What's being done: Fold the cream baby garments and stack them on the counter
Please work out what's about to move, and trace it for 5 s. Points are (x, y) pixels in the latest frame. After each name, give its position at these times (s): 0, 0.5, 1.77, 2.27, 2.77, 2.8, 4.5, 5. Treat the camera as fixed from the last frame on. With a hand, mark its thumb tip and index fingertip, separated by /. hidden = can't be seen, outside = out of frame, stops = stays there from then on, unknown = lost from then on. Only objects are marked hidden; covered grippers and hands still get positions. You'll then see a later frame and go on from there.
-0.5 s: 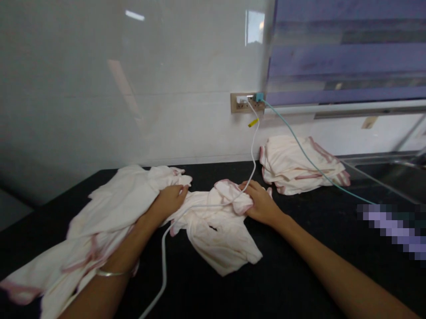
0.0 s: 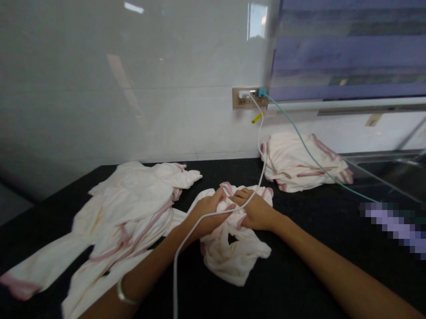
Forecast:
cream baby garment with pink trim: (232, 229) (229, 204) (226, 217) (225, 211) (229, 205) (229, 205) (236, 207) (236, 254)
right hand: (236, 223)/(228, 205) (252, 193)/(252, 180) (255, 191)/(252, 194) (257, 189)/(253, 184) (258, 188)/(255, 187) (257, 189)/(254, 187) (253, 191)/(256, 186) (276, 264)/(241, 247)

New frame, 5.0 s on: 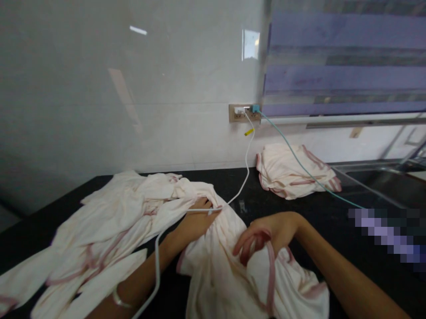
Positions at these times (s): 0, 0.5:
right hand: (271, 268)/(238, 255) (258, 219)/(241, 211)

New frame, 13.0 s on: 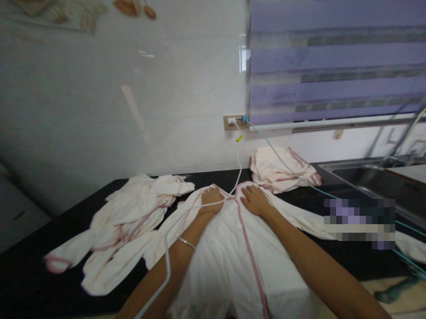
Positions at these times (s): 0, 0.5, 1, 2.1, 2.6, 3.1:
cream baby garment with pink trim: (233, 250) (235, 246) (236, 245) (239, 243) (237, 244) (234, 246)
right hand: (241, 199)/(242, 192) (244, 199)/(232, 190) (243, 200)/(230, 185) (247, 193)/(244, 188) stops

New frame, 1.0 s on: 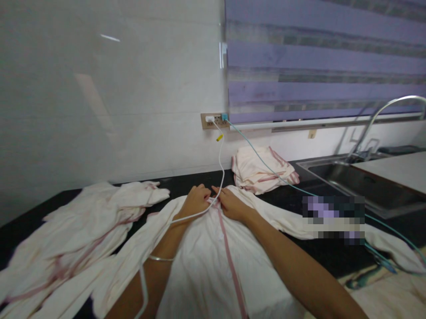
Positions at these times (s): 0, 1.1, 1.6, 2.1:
right hand: (224, 206)/(210, 190) (229, 197)/(226, 192) (223, 201)/(222, 192) (222, 202)/(223, 192)

